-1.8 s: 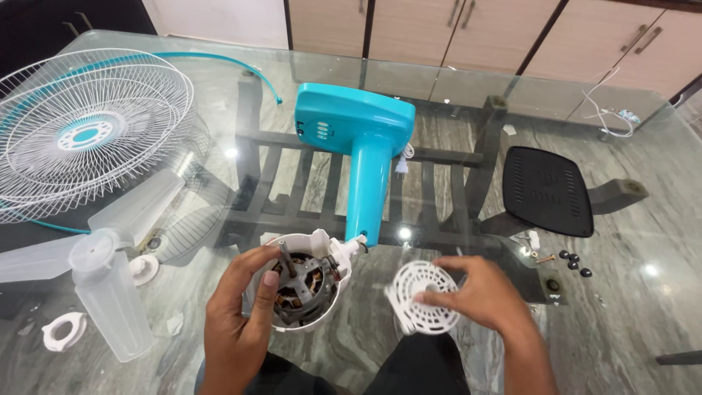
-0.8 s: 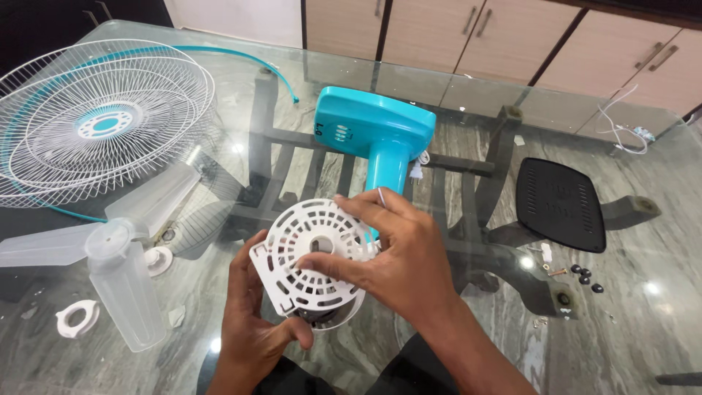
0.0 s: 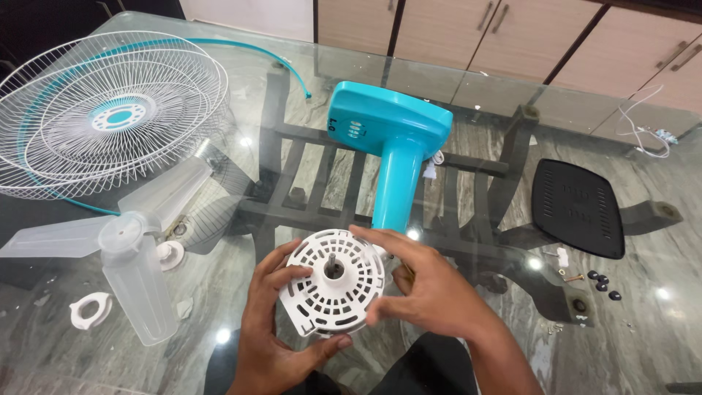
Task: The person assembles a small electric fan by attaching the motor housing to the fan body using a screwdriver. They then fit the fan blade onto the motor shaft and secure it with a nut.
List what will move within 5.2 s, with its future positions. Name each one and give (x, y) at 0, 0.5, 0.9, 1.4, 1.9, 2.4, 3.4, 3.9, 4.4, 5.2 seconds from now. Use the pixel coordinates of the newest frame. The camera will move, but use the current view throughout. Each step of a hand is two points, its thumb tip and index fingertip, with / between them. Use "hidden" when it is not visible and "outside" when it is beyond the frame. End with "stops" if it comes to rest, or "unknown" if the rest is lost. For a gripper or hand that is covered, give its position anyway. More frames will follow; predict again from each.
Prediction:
white slotted motor cover: (332, 281) (333, 273) (334, 268) (333, 266) (322, 266) (335, 258) (337, 269) (341, 267) (339, 278) (337, 280)
yellow-handled screwdriver: (407, 271) (413, 292) (415, 299) (414, 276) (424, 281) hidden hidden hidden (413, 257) (421, 263)
left hand: (352, 348)/(310, 268) (341, 328)/(298, 242) (323, 326)/(294, 225) (338, 336)/(295, 245) (337, 331)/(278, 271) (345, 322)/(284, 283) (349, 333)/(294, 237) (346, 333)/(292, 242) (349, 340)/(303, 234) (339, 329)/(303, 241)
right hand: (360, 326)/(352, 228) (352, 328)/(374, 251) (359, 327)/(381, 252) (354, 306)/(377, 224) (372, 273)/(380, 236) (321, 316)/(351, 252) (358, 269)/(328, 229) (351, 277)/(369, 217) (361, 269)/(360, 236) (369, 266)/(363, 224)

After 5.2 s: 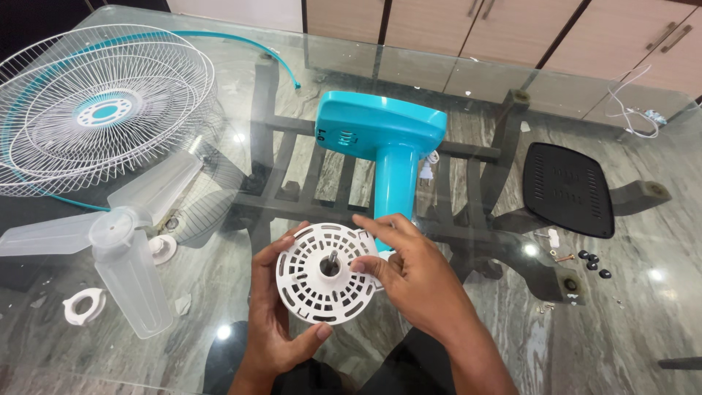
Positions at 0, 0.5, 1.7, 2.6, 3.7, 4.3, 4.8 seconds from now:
white slotted motor cover: (327, 274) (330, 273) (336, 275) (328, 280) (327, 284) (330, 282) (328, 289)
yellow-handled screwdriver: (412, 254) (416, 257) (415, 255) (423, 305) (420, 268) (419, 265) (418, 272)
left hand: (330, 323)/(291, 236) (333, 326)/(292, 233) (294, 311)/(291, 247) (335, 310)/(291, 248) (357, 320)/(301, 264) (337, 321)/(302, 264) (310, 289)/(291, 279)
right hand: (359, 258)/(352, 216) (357, 264)/(367, 233) (362, 264)/(368, 225) (377, 265)/(366, 235) (365, 273)/(359, 238) (370, 255)/(365, 236) (367, 266)/(362, 246)

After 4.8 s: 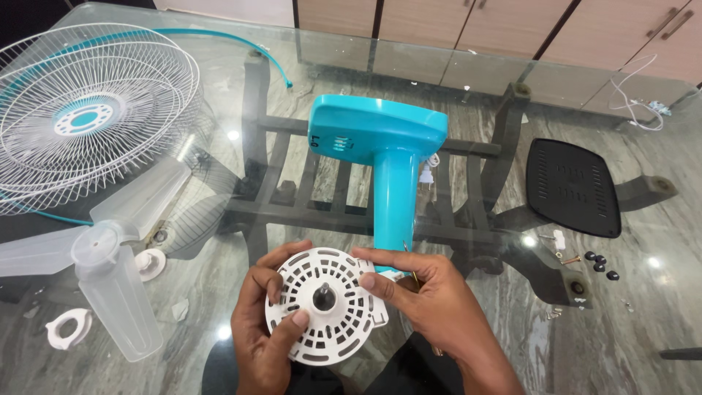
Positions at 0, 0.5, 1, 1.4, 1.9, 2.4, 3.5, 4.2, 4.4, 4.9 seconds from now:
yellow-handled screwdriver: (418, 283) (417, 294) (416, 306) (398, 288) (374, 263) (397, 260) hidden hidden hidden hidden
left hand: (304, 306)/(284, 296) (303, 307)/(282, 305) (313, 315)/(308, 286) (319, 316)/(315, 272) (348, 338)/(327, 262) (350, 335)/(332, 261) (342, 345)/(326, 275) (360, 376)/(333, 284) (361, 369)/(330, 287) (361, 355)/(317, 285)
right hand: (364, 279)/(358, 256) (364, 285)/(352, 253) (362, 310)/(356, 248) (341, 298)/(336, 274) (326, 289)/(334, 278) (347, 274)/(343, 264) (354, 300)/(352, 281) (373, 337)/(377, 285) (377, 328)/(382, 288) (385, 323)/(382, 291)

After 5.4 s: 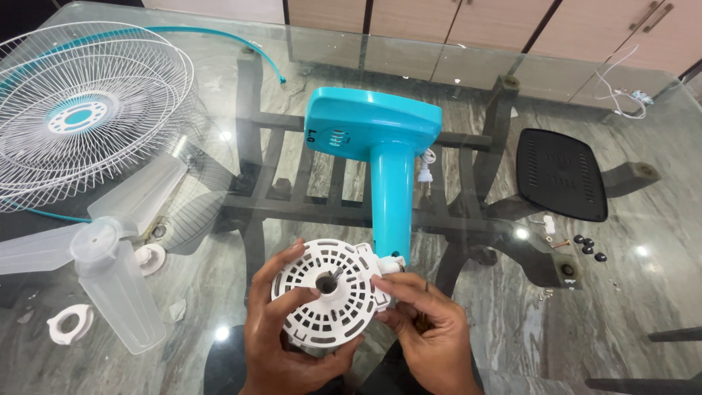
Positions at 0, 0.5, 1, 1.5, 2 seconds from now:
yellow-handled screwdriver: hidden (414, 318) (412, 324) (420, 320) (427, 327)
left hand: (360, 331)/(314, 285) (358, 329)/(313, 297) (352, 325)/(302, 314) (352, 326)/(302, 304) (350, 316)/(315, 293)

